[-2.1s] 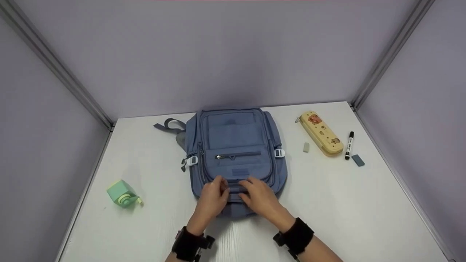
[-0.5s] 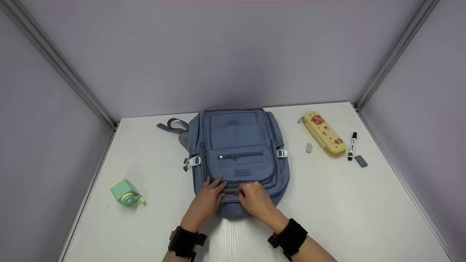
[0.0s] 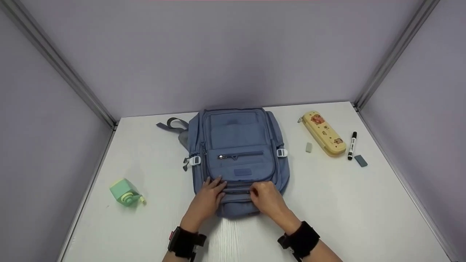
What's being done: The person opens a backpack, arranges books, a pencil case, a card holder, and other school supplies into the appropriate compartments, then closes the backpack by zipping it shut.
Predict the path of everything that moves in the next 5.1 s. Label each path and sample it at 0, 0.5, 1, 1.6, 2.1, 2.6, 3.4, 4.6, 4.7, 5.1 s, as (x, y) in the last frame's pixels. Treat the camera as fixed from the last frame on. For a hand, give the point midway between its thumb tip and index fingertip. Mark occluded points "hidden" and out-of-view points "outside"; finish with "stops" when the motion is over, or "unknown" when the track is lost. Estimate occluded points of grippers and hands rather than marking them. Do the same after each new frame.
left hand: (224, 188) (225, 188) (237, 191) (236, 194) (236, 194) (235, 195) stops
right hand: (249, 192) (262, 190) (264, 193) (272, 193) (282, 187) (284, 179) (282, 164) (283, 167) (284, 166) (282, 151)

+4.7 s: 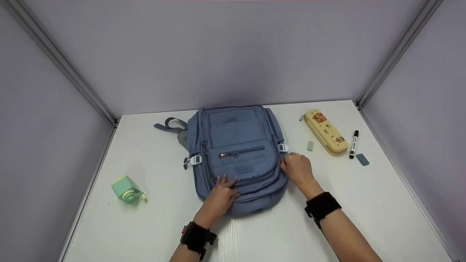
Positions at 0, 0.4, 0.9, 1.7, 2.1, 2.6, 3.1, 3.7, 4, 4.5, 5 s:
left hand: (238, 195) (237, 197) (237, 196) (235, 190) (234, 184) (235, 180) (233, 182) (221, 179) (218, 176) (217, 162) (216, 145)
right hand: (286, 164) (284, 149) (281, 137) (272, 146) (258, 179) (263, 176) (264, 173) (265, 169) (266, 165) (267, 150) (264, 138)

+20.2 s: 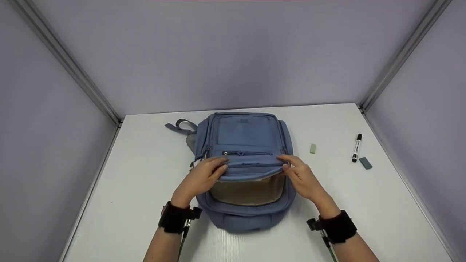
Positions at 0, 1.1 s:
left hand: (227, 163) (234, 185)
right hand: (279, 170) (263, 184)

